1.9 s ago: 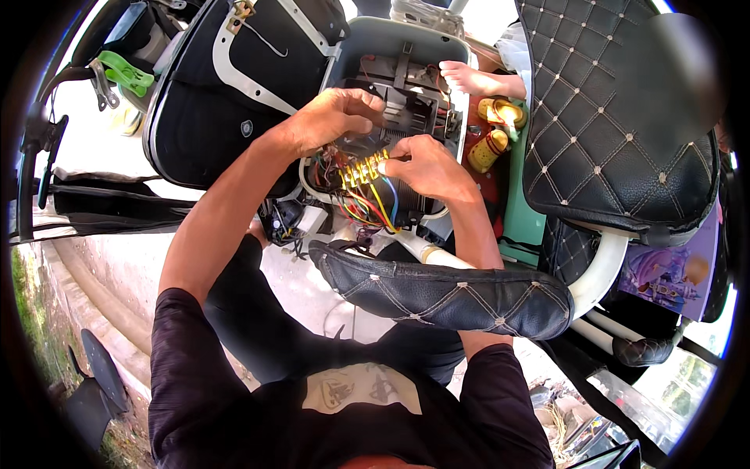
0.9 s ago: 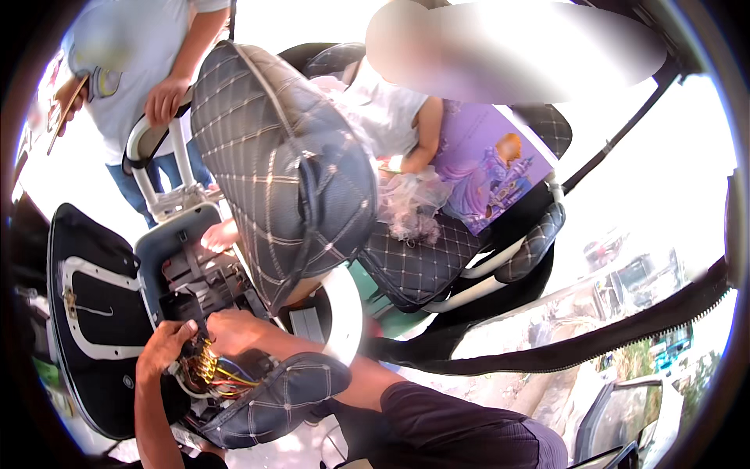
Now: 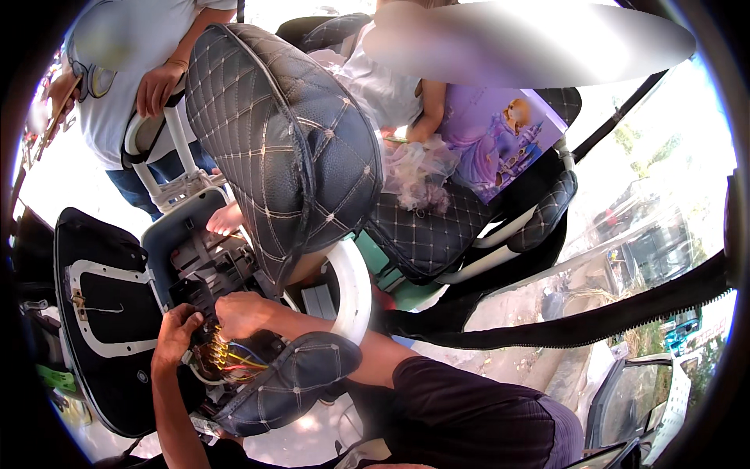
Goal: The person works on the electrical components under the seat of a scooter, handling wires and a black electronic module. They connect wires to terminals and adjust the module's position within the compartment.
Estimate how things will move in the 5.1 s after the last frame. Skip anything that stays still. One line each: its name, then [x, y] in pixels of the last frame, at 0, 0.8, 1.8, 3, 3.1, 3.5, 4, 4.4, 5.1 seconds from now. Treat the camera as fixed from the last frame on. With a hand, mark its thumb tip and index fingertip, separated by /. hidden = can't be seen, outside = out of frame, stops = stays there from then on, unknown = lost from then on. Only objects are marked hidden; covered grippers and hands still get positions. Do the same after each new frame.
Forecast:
left hand: [201, 313]/[203, 318] [209, 311]/[210, 325] [208, 327]/[213, 320] [207, 314]/[207, 307] [208, 315]/[208, 307] [200, 310]/[199, 303] [211, 329]/[208, 323] [211, 329]/[211, 323] [198, 328]/[199, 332]
right hand: [229, 336]/[235, 327] [228, 335]/[233, 325] [228, 336]/[233, 325] [228, 332]/[231, 321] [227, 331]/[226, 318] [228, 332]/[220, 322] [224, 335]/[220, 326] [228, 333]/[225, 319] [221, 342]/[217, 328]

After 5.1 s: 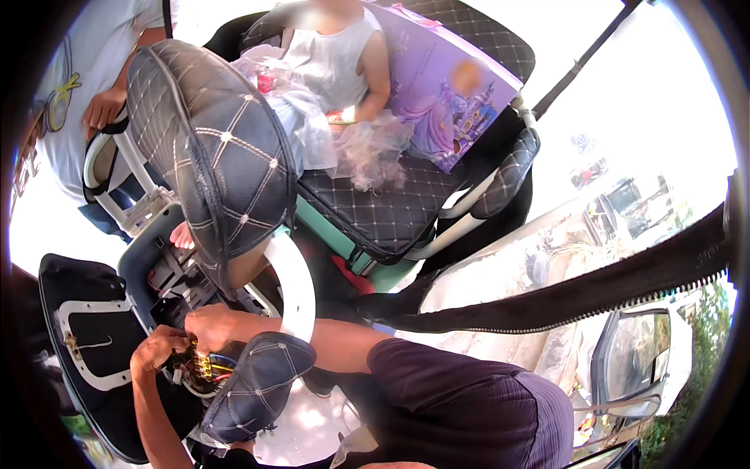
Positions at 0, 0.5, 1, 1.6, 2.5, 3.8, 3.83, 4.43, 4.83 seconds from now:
left hand: [185, 344]/[186, 347] [181, 340]/[186, 342] [194, 357]/[190, 342] [197, 353]/[194, 338] [194, 346]/[197, 346] [194, 333]/[193, 330] [194, 333]/[193, 329] [193, 340]/[190, 338] [193, 346]/[196, 341]
right hand: [208, 354]/[202, 341] [204, 352]/[199, 339] [207, 352]/[199, 336] [214, 343]/[208, 329] stops

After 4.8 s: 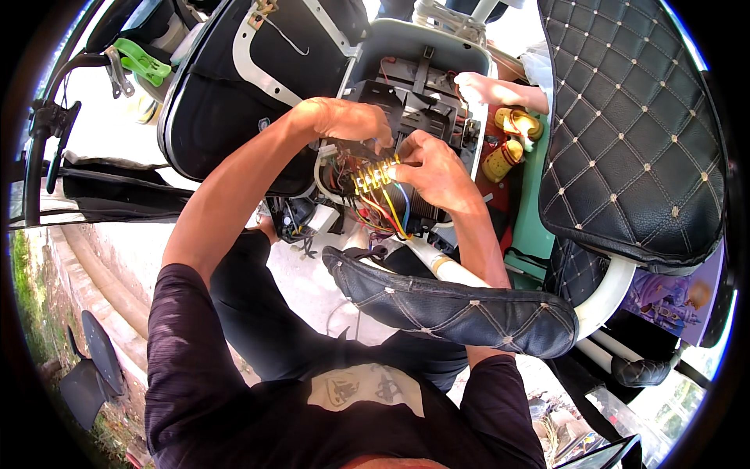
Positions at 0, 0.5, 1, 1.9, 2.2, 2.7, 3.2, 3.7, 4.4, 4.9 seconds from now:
left hand: [379, 154]/[380, 152] [371, 160]/[380, 146] [386, 154]/[390, 143] [378, 146]/[381, 143] [376, 162]/[380, 150] [386, 148]/[377, 149] [394, 153]/[389, 152] [394, 150]/[386, 153] [385, 153]/[379, 157] [380, 155]/[386, 151]
right hand: [397, 171]/[407, 157] [398, 173]/[399, 155] [397, 173]/[401, 156] [397, 172]/[404, 156] [397, 172]/[403, 157] [398, 172]/[402, 159] [398, 173]/[404, 162] [398, 178]/[402, 161] [420, 150]/[420, 154] [417, 154]/[405, 140]

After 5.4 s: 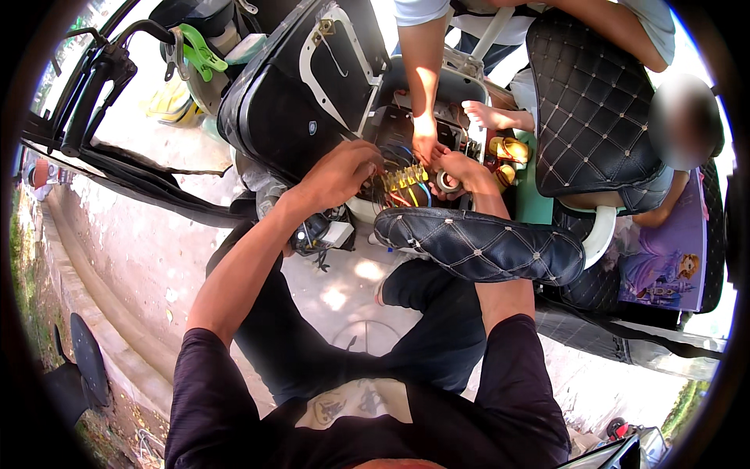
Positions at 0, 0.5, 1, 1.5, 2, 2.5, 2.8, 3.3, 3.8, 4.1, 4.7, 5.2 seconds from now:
roll of black electrical tape: [448, 181] [446, 184] [446, 181] hidden hidden hidden hidden [442, 156] [431, 147] [418, 131] [445, 126] [439, 122]
left hand: [369, 170]/[380, 161] [397, 163]/[401, 159] [392, 171]/[390, 167] [395, 167]/[392, 165] [397, 168]/[394, 171] [387, 163]/[388, 162] [386, 160]/[386, 159] [392, 154]/[392, 140] [426, 167]/[421, 128] [410, 141]/[402, 119] [371, 220]/[407, 198] [359, 193]/[371, 182]
right hand: [431, 165]/[427, 173] [431, 172]/[431, 182] [433, 167]/[431, 179] [402, 160]/[411, 172] [405, 159]/[411, 170] [408, 162]/[418, 178] [407, 163]/[412, 177] [449, 112]/[424, 130] [447, 112]/[414, 107] [426, 129]/[418, 108] [463, 113]/[445, 112] [440, 127]/[441, 106]

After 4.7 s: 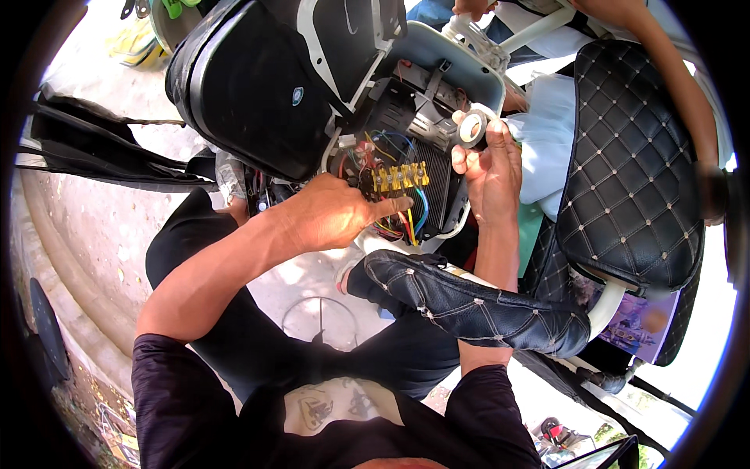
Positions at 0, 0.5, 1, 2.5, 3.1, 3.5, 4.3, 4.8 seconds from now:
roll of black electrical tape: [471, 129] [467, 123] [446, 125] [419, 134] [415, 135] [416, 134] [428, 131] [424, 126]
left hand: [355, 218]/[402, 199] [347, 185]/[363, 173] [387, 117]/[393, 105] [408, 117]/[408, 111] [402, 106]/[408, 117] [401, 112]/[402, 113] [415, 140]/[414, 130] [422, 140]/[423, 103]
right hand: [499, 122]/[475, 111] [470, 131]/[473, 103] [429, 149]/[444, 133] [411, 161]/[422, 131] [405, 161]/[415, 135] [406, 160]/[416, 138] [417, 154]/[427, 138] [413, 156]/[423, 137]

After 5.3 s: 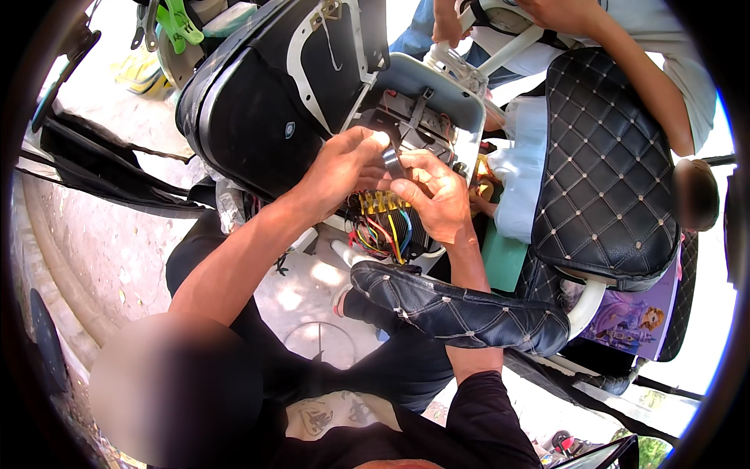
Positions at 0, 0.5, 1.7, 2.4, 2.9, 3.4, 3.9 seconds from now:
roll of black electrical tape: [394, 163] [405, 158] [412, 157] [415, 155] [416, 155] [417, 149] [418, 158]
left hand: [383, 139]/[387, 146] [398, 172]/[394, 152] [402, 170]/[402, 155] [390, 160]/[386, 153] [391, 164]/[387, 153] [392, 160]/[390, 153] [376, 160]/[370, 165]
right hand: [390, 186]/[393, 163] [400, 178]/[405, 161] [406, 176]/[417, 164] [412, 180]/[416, 162] [407, 178]/[417, 161] [409, 173]/[420, 153] [405, 166]/[418, 151]

